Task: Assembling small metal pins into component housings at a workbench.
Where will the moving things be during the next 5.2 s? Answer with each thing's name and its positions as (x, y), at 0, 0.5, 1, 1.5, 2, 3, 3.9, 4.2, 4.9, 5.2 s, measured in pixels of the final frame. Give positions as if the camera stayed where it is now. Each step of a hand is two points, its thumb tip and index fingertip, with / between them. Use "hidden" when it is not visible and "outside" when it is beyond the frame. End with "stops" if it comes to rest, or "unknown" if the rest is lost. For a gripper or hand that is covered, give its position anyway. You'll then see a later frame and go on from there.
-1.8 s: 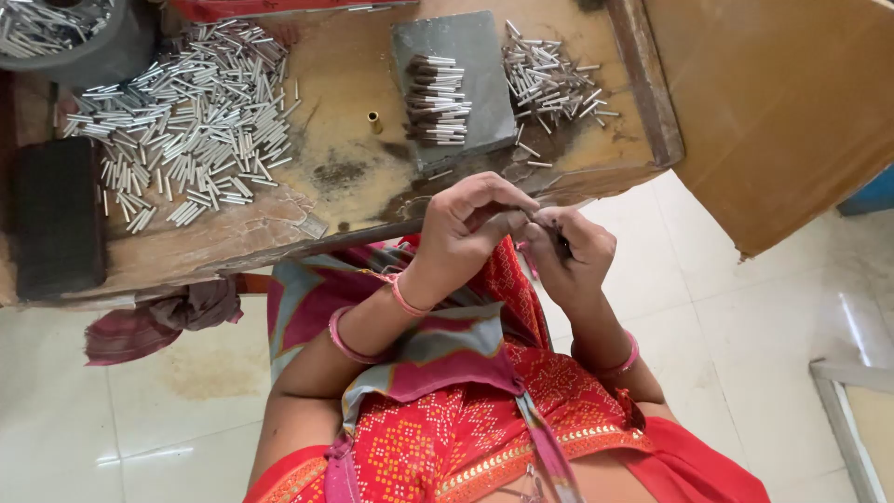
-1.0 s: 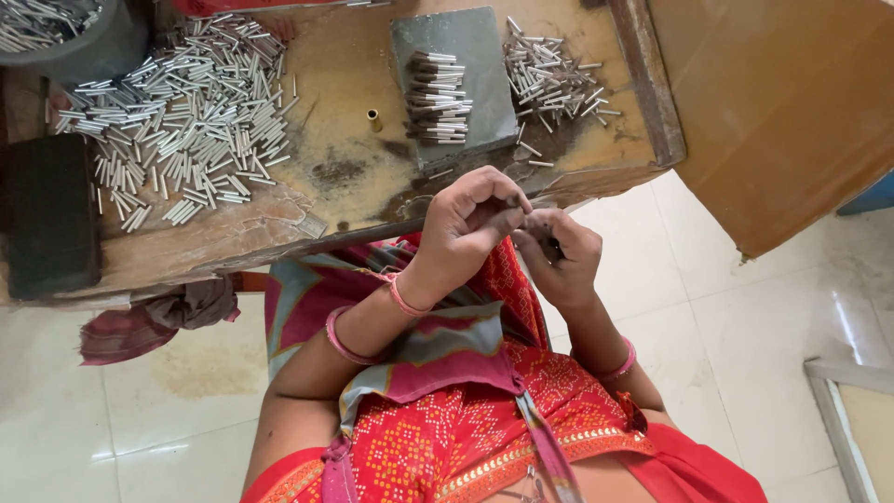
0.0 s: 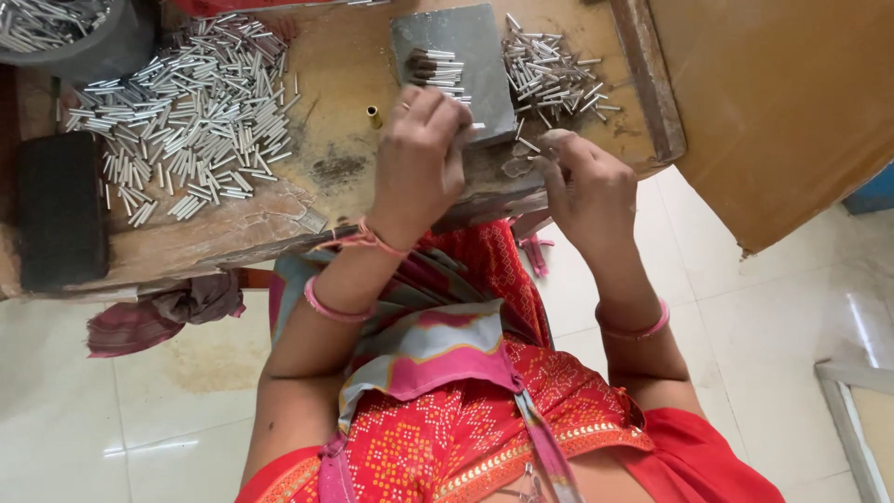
bunch of dark brush bristles: (558, 204) (564, 156) (565, 186) (567, 216) (569, 248) (553, 267) (531, 212) (474, 77) (484, 96) (488, 103)
small silver metal ferrule: (528, 144) (524, 136) (511, 138) (498, 175) (541, 219) (519, 240) (500, 192) (413, 55) (468, 172) (464, 172)
silver ferrule with bristle tip: (433, 171) (433, 171) (433, 171) (433, 171) (433, 171) (433, 171) (433, 171) (433, 171) (433, 171) (441, 145)
left hand: (461, 135)/(464, 127) (502, 134)/(502, 112) (507, 132)/(507, 133) (496, 167)/(497, 167) (529, 213)/(531, 208) (517, 245)/(499, 234) (449, 195)/(445, 190) (415, 187)/(410, 159) (401, 173)/(404, 155) (403, 177)/(410, 155)
right hand: (541, 155)/(549, 140) (535, 145)/(542, 139) (540, 168)/(520, 131) (530, 211)/(514, 193) (544, 228)/(552, 230) (525, 247)/(534, 244) (511, 201)/(517, 186) (447, 60)/(451, 47) (474, 175)/(481, 168) (470, 175)/(470, 160)

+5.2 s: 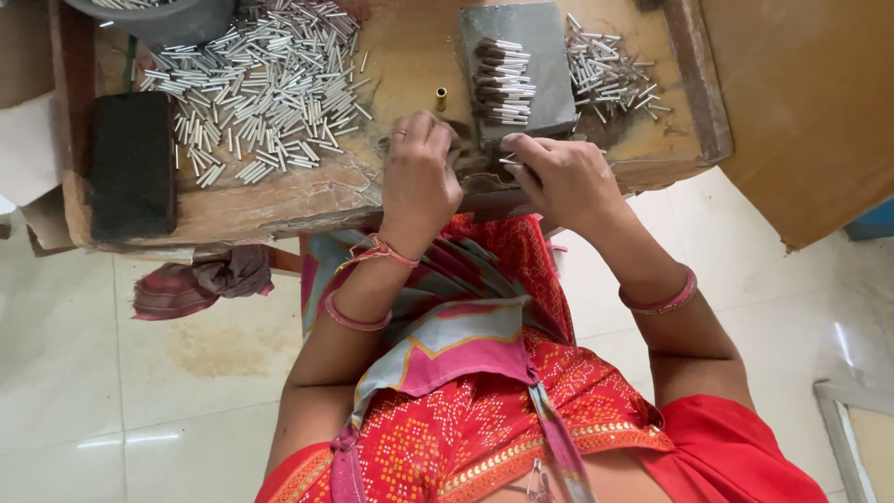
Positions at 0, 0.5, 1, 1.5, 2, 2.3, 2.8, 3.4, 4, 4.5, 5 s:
bunch of dark brush bristles: (540, 94) (543, 105) (565, 150) (586, 193) (581, 224) (578, 243) (580, 243) (578, 252) (577, 249) (604, 197) (633, 141)
silver ferrule with bristle tip: (510, 126) (529, 84) hidden hidden hidden hidden hidden hidden hidden hidden hidden
small silver metal ferrule: hidden hidden (591, 147) (585, 161) (546, 184) (549, 199) (556, 215) (555, 221) (555, 224) (494, 82) hidden
left hand: (441, 162)/(451, 140) (454, 150)/(444, 122) (465, 159)/(466, 154) (550, 215)/(562, 193) (528, 171)/(529, 167) (533, 190)/(533, 181) (541, 216)/(545, 205) (548, 218)/(549, 211) (549, 213)/(541, 211) (488, 82)/(483, 75) (599, 114)/(594, 101)
right hand: (510, 166)/(512, 151) (519, 92)/(532, 88) (595, 155)/(604, 145) (565, 195)/(568, 186) (564, 212)/(552, 181) (560, 218)/(559, 177) (549, 224)/(562, 223) (551, 232)/(554, 230) (553, 233)/(562, 225) (626, 122)/(636, 121) (605, 127)/(615, 125)

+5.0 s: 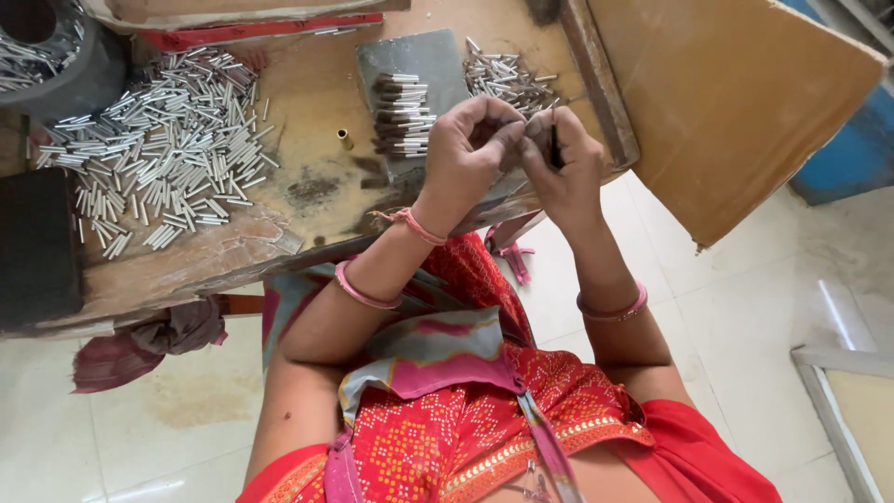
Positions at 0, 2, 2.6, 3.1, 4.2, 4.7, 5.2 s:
bunch of dark brush bristles: (555, 148) hidden (556, 235) (554, 196) (542, 186) (535, 226) (544, 233)
small silver metal ferrule: (528, 127) hidden (524, 213) (499, 197) hidden hidden hidden
small silver metal ferrule: hidden hidden hidden hidden (499, 153) (500, 194) (512, 212)
left hand: (519, 128)/(513, 117) (498, 222)/(506, 211) (520, 209)/(517, 202) (489, 198)/(488, 190) (491, 149)/(493, 148) (493, 183)/(492, 176) (502, 209)/(505, 203)
right hand: (527, 139)/(535, 136) (521, 239)/(516, 232) (525, 220)/(528, 219) (534, 169)/(532, 176) (524, 172)/(513, 150) (515, 200)/(505, 163) (517, 219)/(522, 220)

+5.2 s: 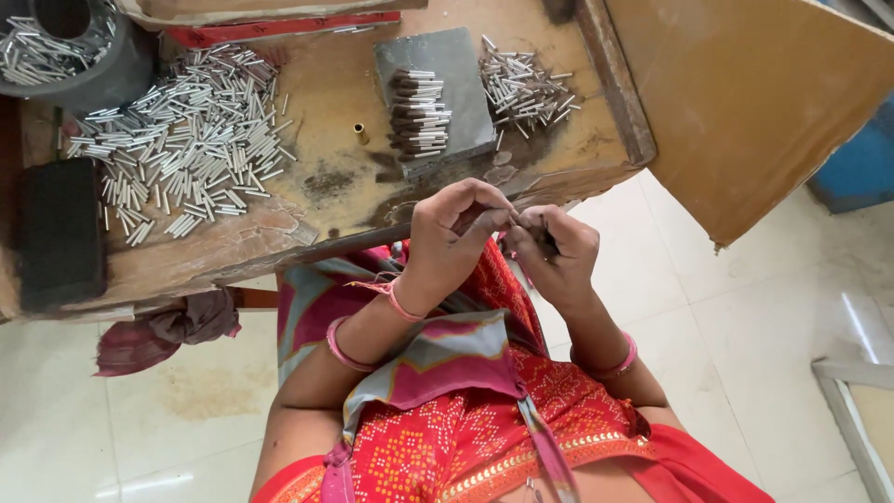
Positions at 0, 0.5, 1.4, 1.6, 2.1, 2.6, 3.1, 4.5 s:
bunch of dark brush bristles: (545, 242) (544, 250) (550, 173) (552, 170) (558, 164) (552, 202) (546, 243) (546, 249)
small silver metal ferrule: (513, 219) (512, 226) (485, 185) (438, 152) hidden hidden hidden hidden
small silver metal ferrule: hidden hidden hidden (526, 126) (519, 142) (511, 164) (501, 201) (516, 228)
left hand: (502, 216)/(505, 210) (507, 222)/(507, 215) (478, 192)/(478, 184) (437, 157)/(434, 146) (514, 147)/(512, 130) (503, 155)/(502, 152) (499, 194)/(499, 188) (510, 217)/(503, 216)
right hand: (518, 227)/(523, 227) (515, 233)/(517, 232) (530, 154)/(530, 162) (532, 137)/(539, 135) (529, 150)/(538, 146) (532, 183)/(519, 157) (529, 218)/(513, 192) (518, 234)/(524, 231)

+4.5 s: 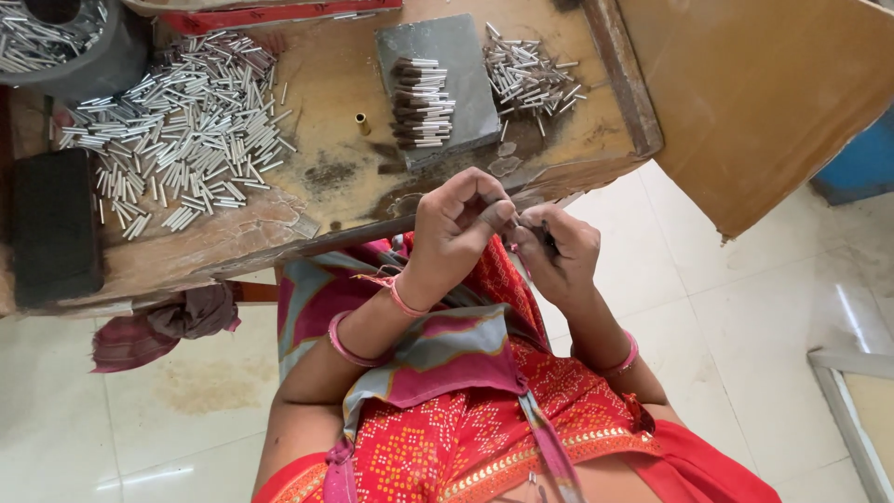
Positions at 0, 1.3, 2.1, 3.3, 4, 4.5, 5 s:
bunch of dark brush bristles: (546, 242) (564, 164) (561, 241) (555, 255) (554, 215) (554, 187) (545, 232)
small silver metal ferrule: hidden (528, 135) (523, 212) (526, 233) (439, 113) hidden hidden
small silver metal ferrule: hidden hidden hidden hidden (525, 144) (514, 162) (506, 182)
left hand: (510, 210)/(503, 208) (523, 130)/(520, 134) (515, 208)/(519, 198) (519, 224)/(514, 218) (440, 119)/(440, 113) (510, 163)/(506, 159) (502, 178)/(502, 173)
right hand: (518, 226)/(524, 223) (539, 146)/(534, 132) (536, 225)/(527, 213) (526, 238)/(532, 235) (536, 151)/(531, 134) (524, 173)/(529, 168) (530, 195)/(514, 165)

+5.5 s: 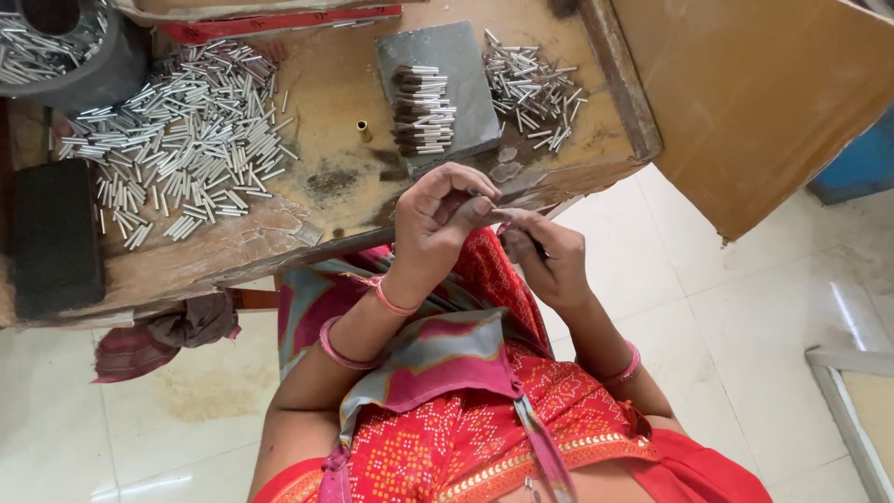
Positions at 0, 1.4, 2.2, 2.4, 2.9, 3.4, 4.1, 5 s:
bunch of dark brush bristles: (538, 247) (547, 257) (566, 154) (556, 145) (548, 170) (539, 198) (549, 231) (547, 253)
small silver metal ferrule: (496, 210) (517, 233) (434, 125) hidden hidden hidden hidden hidden
small silver metal ferrule: hidden hidden (547, 133) (520, 125) (501, 107) (500, 153) (515, 207) (517, 226)
left hand: (490, 203)/(494, 197) (511, 222)/(505, 219) (436, 133)/(426, 108) (467, 131)/(462, 113) (490, 105)/(490, 101) (493, 143)/(491, 140) (499, 210)/(508, 199) (510, 226)/(506, 221)
right hand: (516, 227)/(505, 204) (523, 239)/(527, 235) (545, 138)/(552, 124) (526, 130)/(543, 129) (531, 129)/(519, 103) (521, 166)/(511, 134) (523, 217)/(514, 212) (515, 239)/(520, 229)

